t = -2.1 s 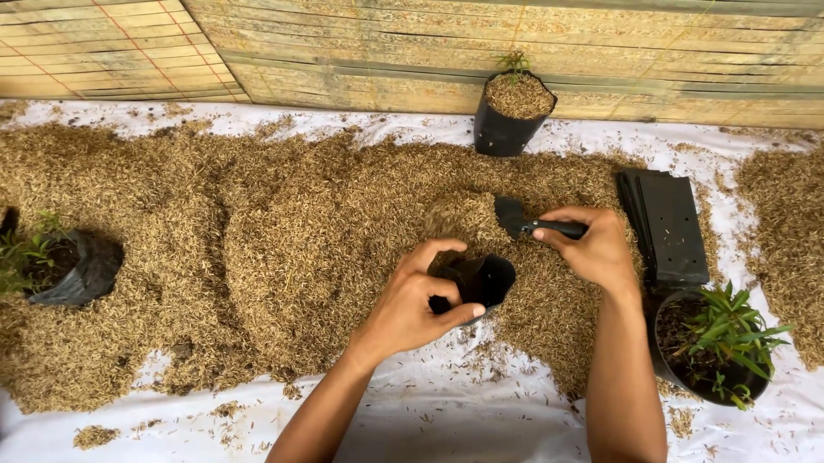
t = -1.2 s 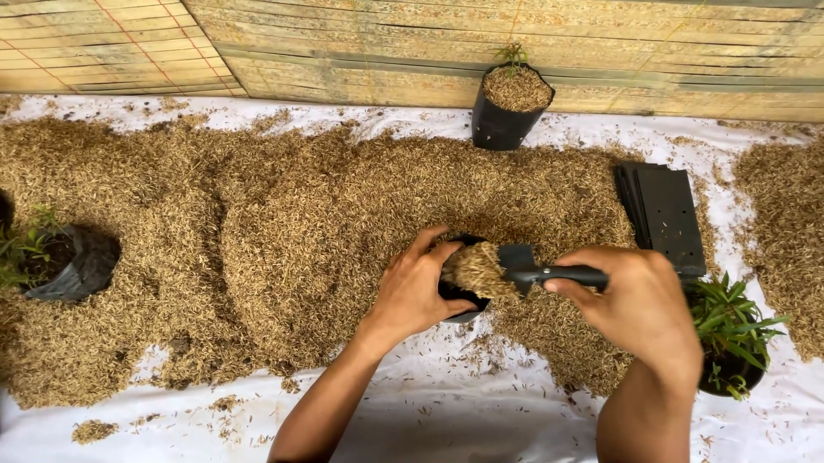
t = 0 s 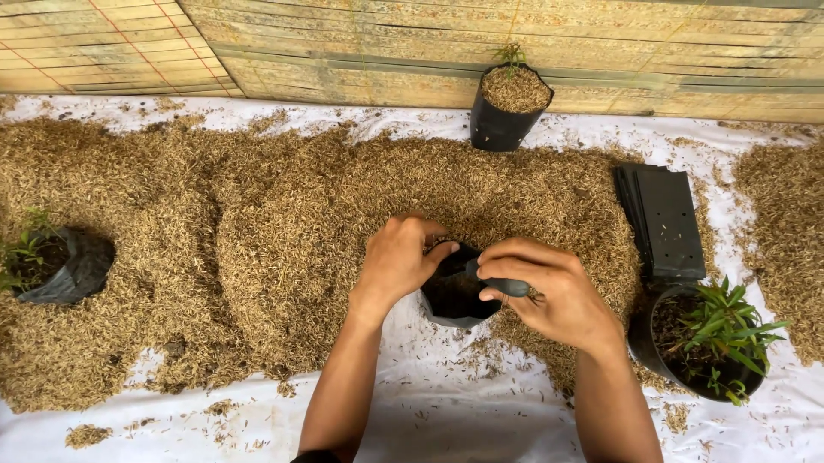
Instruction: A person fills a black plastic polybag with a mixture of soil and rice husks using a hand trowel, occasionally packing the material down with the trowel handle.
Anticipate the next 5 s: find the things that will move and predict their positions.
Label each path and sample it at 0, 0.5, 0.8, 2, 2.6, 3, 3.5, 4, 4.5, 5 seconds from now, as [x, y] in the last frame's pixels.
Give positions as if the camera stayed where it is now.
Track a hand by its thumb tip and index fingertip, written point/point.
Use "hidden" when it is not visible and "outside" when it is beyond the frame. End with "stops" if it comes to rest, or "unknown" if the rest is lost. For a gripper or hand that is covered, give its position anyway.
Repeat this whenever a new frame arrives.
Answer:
black hand trowel: [479, 275] [474, 273] [482, 272] [473, 274] [471, 275] [474, 283] [531, 193] [480, 207] [462, 207] [481, 222]
left hand: [444, 248]/[444, 239] [444, 248]/[449, 241] [436, 248]/[443, 242] [436, 250]/[443, 247] [436, 249]/[440, 243] [437, 248]/[441, 245] [409, 223]/[416, 218] [406, 234]/[404, 220] [403, 235]/[398, 221] [410, 243]/[423, 210]
right hand: [493, 290]/[476, 276] [488, 289]/[472, 277] [499, 284]/[479, 273] [498, 282]/[470, 275] [492, 282]/[468, 274] [500, 293]/[473, 283] [554, 188]/[569, 185] [503, 216]/[498, 207] [477, 212]/[472, 204] [510, 230]/[506, 221]

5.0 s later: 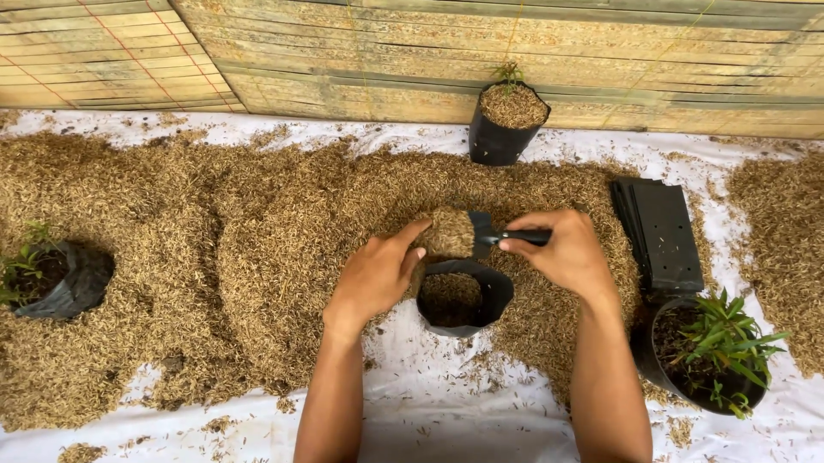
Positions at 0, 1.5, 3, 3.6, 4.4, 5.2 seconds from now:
black hand trowel: [484, 234] [485, 284] [488, 302] [464, 308] [479, 300] [486, 296]
left hand: [414, 255]/[427, 222] [433, 276]/[433, 273] [437, 271]/[439, 271] [437, 268]/[438, 273] [436, 268]/[436, 270] [439, 275]/[443, 270]
right hand: [513, 242]/[509, 233] [506, 290]/[478, 280] [516, 307]/[481, 304] [487, 308]/[455, 309] [512, 303]/[474, 300] [518, 299]/[481, 297]

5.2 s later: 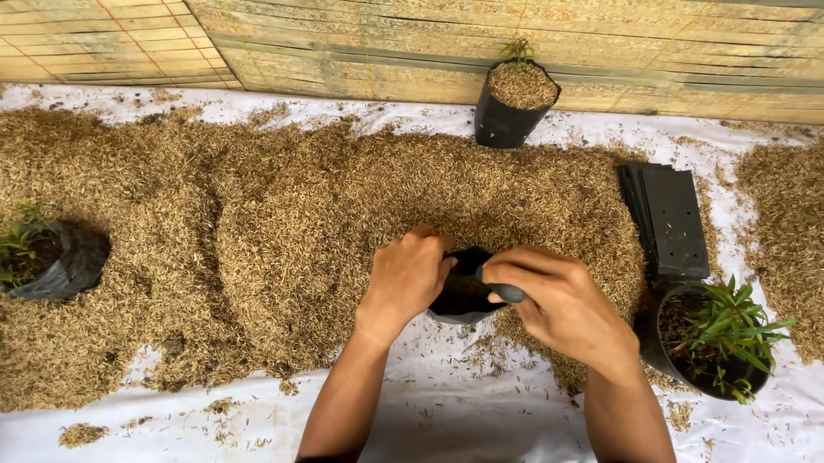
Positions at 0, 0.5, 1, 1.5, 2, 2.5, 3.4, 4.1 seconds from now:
black hand trowel: [489, 282] [483, 293] [481, 294] [474, 300] [469, 296] [473, 291] [501, 291] [491, 286]
right hand: [521, 285]/[485, 282] [514, 295]/[482, 295] [511, 296]/[478, 294] [501, 302]/[469, 300] [494, 300]/[462, 296] [495, 295]/[462, 289] [530, 301]/[498, 293] [520, 291]/[489, 289]

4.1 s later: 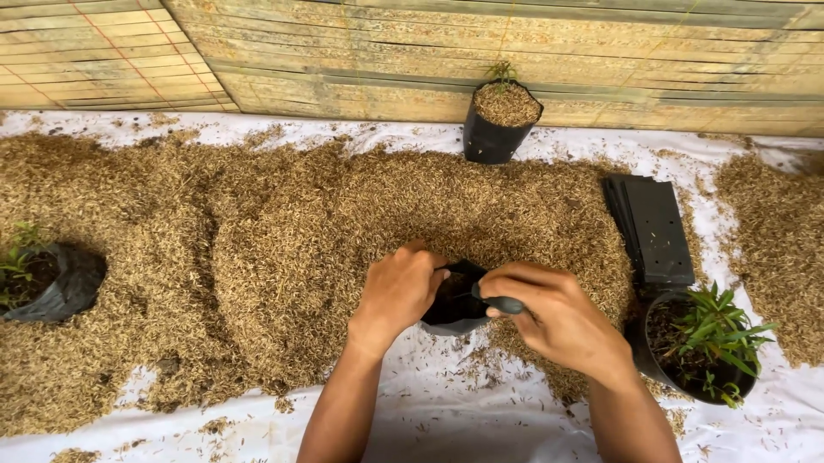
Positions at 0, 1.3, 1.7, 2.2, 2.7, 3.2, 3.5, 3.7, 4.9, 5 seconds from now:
black hand trowel: [483, 296] [488, 294] [482, 303] [480, 319] [470, 307] [549, 216] [523, 224] [519, 221] [428, 174] [437, 179]
left hand: [438, 273]/[439, 272] [437, 272]/[442, 271] [432, 269]/[442, 262] [430, 268]/[437, 263] [436, 270]/[439, 272] [393, 258]/[405, 261] [399, 261]/[403, 258] [409, 266]/[407, 257] [401, 259]/[401, 255] [403, 259]/[401, 253]
right hand: [512, 300]/[481, 299] [521, 298]/[486, 297] [514, 314]/[475, 303] [507, 330]/[468, 318] [499, 313]/[462, 308] [561, 230]/[574, 217] [550, 242]/[547, 226] [538, 237]/[538, 223] [452, 182]/[448, 172] [458, 186]/[456, 175]

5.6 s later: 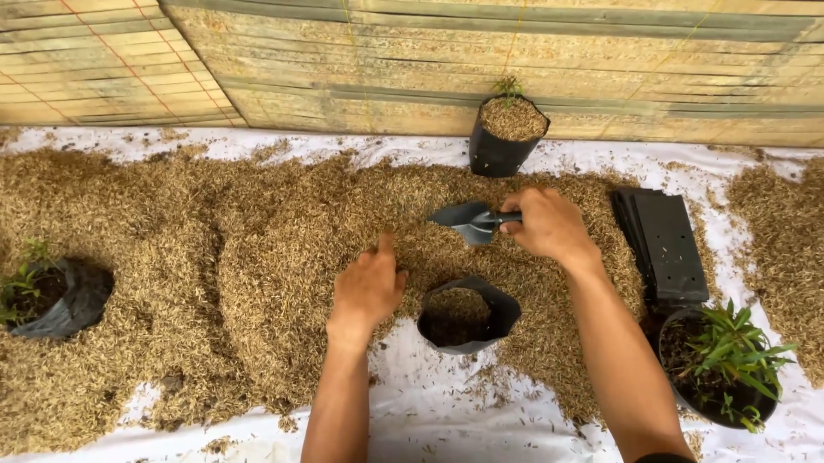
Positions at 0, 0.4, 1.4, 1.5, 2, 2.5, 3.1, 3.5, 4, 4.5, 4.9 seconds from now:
black hand trowel: [487, 220] [466, 230] [520, 260] [539, 267] [545, 312] [535, 304] [527, 299] [503, 299] [492, 308] [479, 308] [479, 310]
left hand: [393, 276]/[388, 255] [392, 279]/[385, 247] [429, 264]/[429, 257] [449, 285]/[444, 287] [489, 352]/[459, 280] [463, 344]/[455, 279] [443, 297]/[467, 277] [444, 289]/[448, 269] [448, 289]/[452, 276] stops
right hand: [513, 231]/[507, 221] [489, 239]/[483, 232] [546, 275]/[547, 263] [562, 278]/[571, 274] [568, 318]/[580, 313] [556, 312]/[572, 307] [542, 305]/[544, 287] [515, 309]/[501, 296] [514, 314]/[491, 306] [503, 312]/[475, 304] [501, 313]/[470, 306]

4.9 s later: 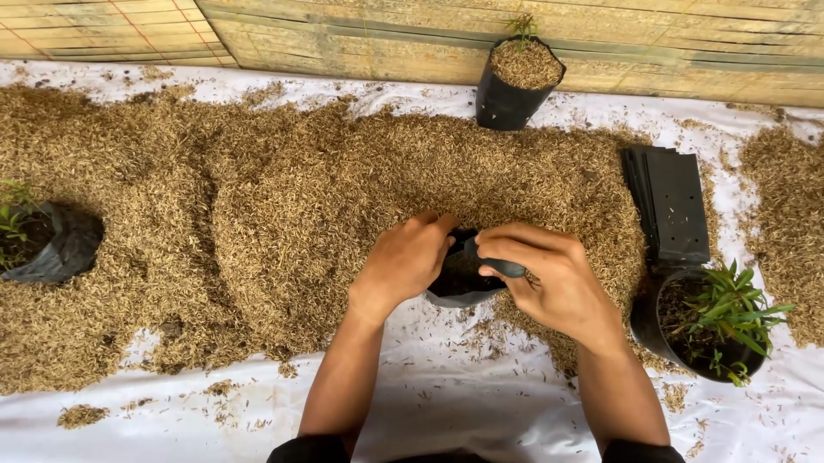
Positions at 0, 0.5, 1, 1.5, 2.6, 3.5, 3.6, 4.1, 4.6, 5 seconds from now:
black hand trowel: [479, 257] [496, 249] [495, 256] [486, 274] [476, 254] [512, 253] [587, 236] [591, 201] [570, 206] [530, 194]
left hand: [445, 240]/[451, 229] [445, 242]/[450, 231] [445, 242]/[451, 232] [444, 243]/[453, 231] [446, 246]/[452, 235] [443, 239]/[444, 229] [435, 227]/[435, 228] [438, 233]/[439, 224] [439, 233]/[438, 225] [435, 235]/[427, 236]
right hand: [501, 260]/[470, 252] [522, 260]/[492, 246] [523, 268]/[494, 251] [510, 286]/[480, 270] [504, 260]/[471, 250] [543, 261]/[519, 244] [599, 241]/[623, 216] [614, 192]/[625, 184] [584, 190]/[597, 188] [549, 181]/[561, 182]

